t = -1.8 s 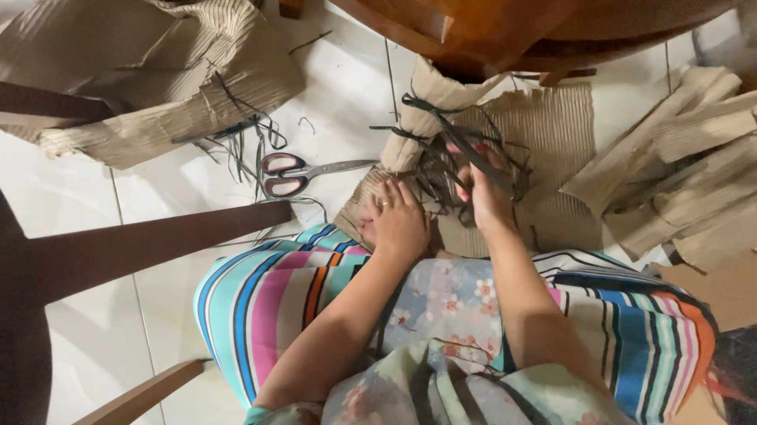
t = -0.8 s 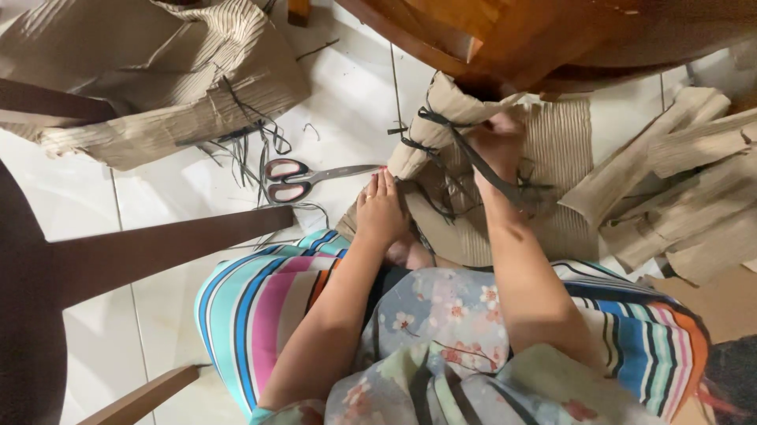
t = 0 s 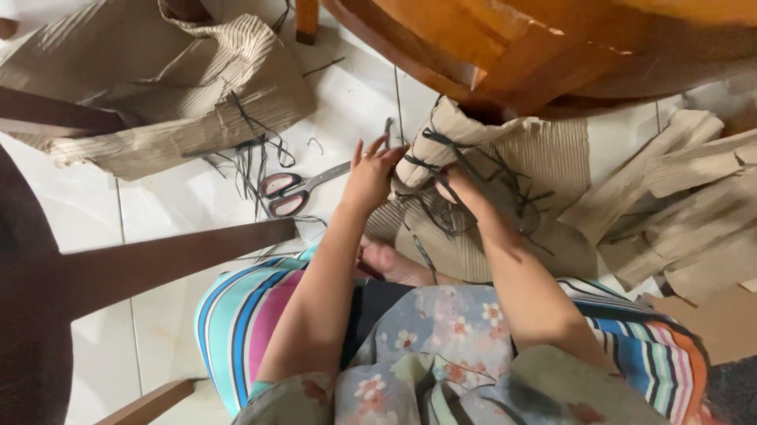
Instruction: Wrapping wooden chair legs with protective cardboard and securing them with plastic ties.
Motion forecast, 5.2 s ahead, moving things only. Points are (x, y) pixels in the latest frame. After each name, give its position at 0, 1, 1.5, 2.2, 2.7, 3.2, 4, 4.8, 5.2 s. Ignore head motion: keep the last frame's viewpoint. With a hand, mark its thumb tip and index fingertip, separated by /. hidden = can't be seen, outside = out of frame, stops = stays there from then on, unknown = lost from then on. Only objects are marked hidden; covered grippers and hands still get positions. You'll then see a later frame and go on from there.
black plastic tie: (420, 213) (421, 228) (424, 216) (419, 207) (408, 208) (406, 196) (404, 186) (421, 187) (422, 201)
left hand: (394, 169)/(409, 149) (425, 239)/(426, 238) (408, 205)/(414, 200) (412, 211)/(410, 206) (390, 207)/(389, 212) (399, 202)/(381, 188) (377, 192)/(379, 193) (421, 192)/(419, 189) (420, 193)/(415, 189)
right hand: (429, 168)/(434, 177) (427, 220)/(427, 213) (428, 222)/(430, 215) (426, 208)/(426, 198) (428, 216)/(424, 210) (434, 227)/(429, 227) (433, 190)/(432, 182) (445, 189)/(450, 197) (408, 232)/(405, 239)

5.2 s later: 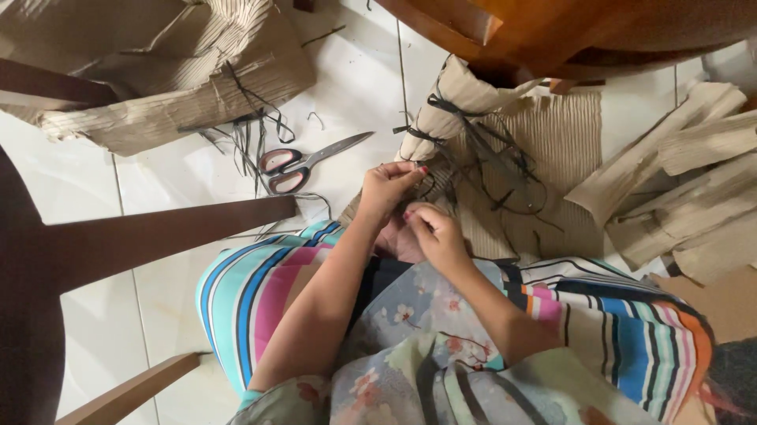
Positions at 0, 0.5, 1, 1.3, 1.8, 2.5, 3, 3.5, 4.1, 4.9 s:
black plastic tie: (423, 179) (421, 176) (418, 185) (412, 187) (422, 178) (418, 174) (419, 168) (416, 172) (420, 175) (415, 167)
right hand: (409, 212)/(405, 219) (423, 186)/(424, 184) (434, 214)/(428, 211) (415, 222)/(406, 214) (433, 184)/(433, 172) (418, 173)/(424, 170) (432, 159)/(436, 159) (412, 197)/(415, 191) (431, 189)/(431, 187) (417, 170)/(419, 164)

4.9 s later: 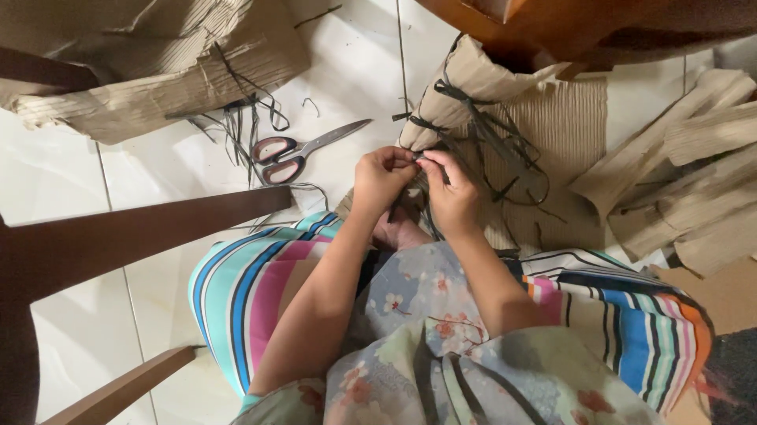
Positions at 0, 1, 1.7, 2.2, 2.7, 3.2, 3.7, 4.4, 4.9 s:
black plastic tie: hidden hidden hidden hidden hidden hidden (462, 166) (461, 177) (449, 190)
left hand: (414, 170)/(414, 159) (410, 174)/(409, 157) (408, 159)/(407, 151) (384, 146)/(384, 141) (380, 170)/(372, 155) (397, 190)/(392, 179) (405, 192)/(403, 188) (411, 194)/(409, 184) (426, 175)/(395, 176)
right hand: (420, 162)/(422, 156) (423, 170)/(418, 164) (425, 189)/(432, 176) (458, 161)/(463, 158) (449, 209)/(443, 202) (428, 201)/(426, 189) (472, 165)/(476, 166) (444, 187)/(452, 194) (442, 185)/(453, 180)

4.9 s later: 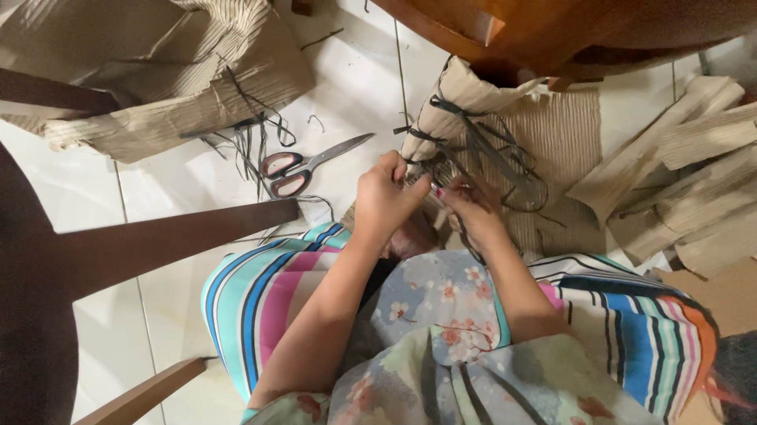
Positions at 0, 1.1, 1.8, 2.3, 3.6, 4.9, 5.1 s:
glossy honey-brown wooden chair: (550, 34) outside outside outside outside outside outside
corrugated cardboard sleeve with black ties: (447, 109) (426, 110) (344, 129) (295, 120) (318, 153) (306, 155) (306, 155)
black plastic tie: (450, 195) (439, 164) (383, 150) (579, 81) (553, 171) (561, 249) (561, 253)
left hand: (426, 180)/(396, 181) (404, 158)/(394, 113) (368, 155)/(327, 110) (484, 240)/(490, 191) (500, 256)/(418, 189) (581, 303)/(618, 286) (593, 297)/(618, 276)
right hand: (442, 190)/(453, 186) (406, 137)/(437, 119) (358, 148)/(368, 114) (539, 79)/(616, 36) (538, 147)/(589, 134) (570, 242)/(562, 230) (580, 243)/(576, 226)

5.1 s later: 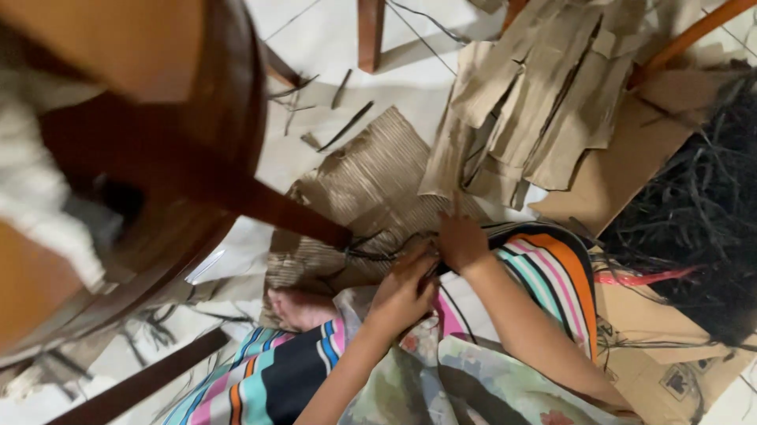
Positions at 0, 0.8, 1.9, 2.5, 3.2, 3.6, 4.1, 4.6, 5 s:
corrugated cardboard strip: (450, 136) (403, 171) (356, 209) (328, 227) (326, 229) (321, 231) (306, 232) (264, 252) (264, 252)
black plastic tie: (437, 245) (378, 286) (371, 224) (331, 230) (342, 242) (342, 248) (336, 241) (334, 240) (345, 285)
left hand: (439, 279)/(444, 252) (404, 272)/(382, 229) (360, 270)/(364, 252) (358, 297)/(349, 296) (366, 283)/(333, 272) (359, 284)/(350, 258) (345, 296)/(321, 275) (314, 285)/(307, 270) (364, 303)/(354, 268)
right hand: (445, 230)/(438, 216) (393, 280)/(397, 235) (327, 216)/(335, 206) (296, 225)/(307, 225) (307, 222)/(314, 221) (310, 227)/(319, 223) (310, 210)/(311, 210) (323, 204)/(329, 189) (322, 247)/(337, 262)

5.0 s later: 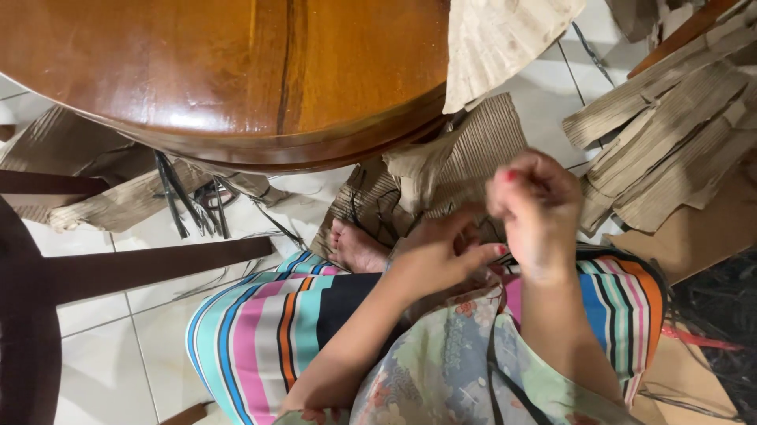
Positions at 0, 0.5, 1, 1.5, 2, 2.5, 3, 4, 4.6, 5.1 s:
corrugated cardboard strip: (420, 169) (420, 169) (420, 169) (420, 169) (422, 161) (428, 151) (428, 157) (432, 155) (428, 144) (432, 136)
black plastic tie: (491, 224) (549, 264) (573, 247) (531, 153) (447, 165) (434, 151) (427, 171) (411, 215) (435, 198) (451, 188)
left hand: (496, 250)/(486, 216) (456, 255)/(448, 245) (440, 238)/(440, 235) (425, 216)/(443, 190) (426, 182)/(416, 158) (404, 166)/(405, 142) (405, 147)/(406, 135) (420, 172)/(417, 164) (418, 164)/(425, 163) (435, 160)/(449, 147)
right hand: (505, 176)/(509, 197) (510, 276)/(527, 279) (524, 252)/(535, 263) (524, 144)/(521, 139) (461, 127)/(454, 117) (414, 142)/(436, 112) (402, 138)/(416, 130) (474, 153)/(489, 119) (482, 155)/(466, 148) (482, 194)/(477, 199)

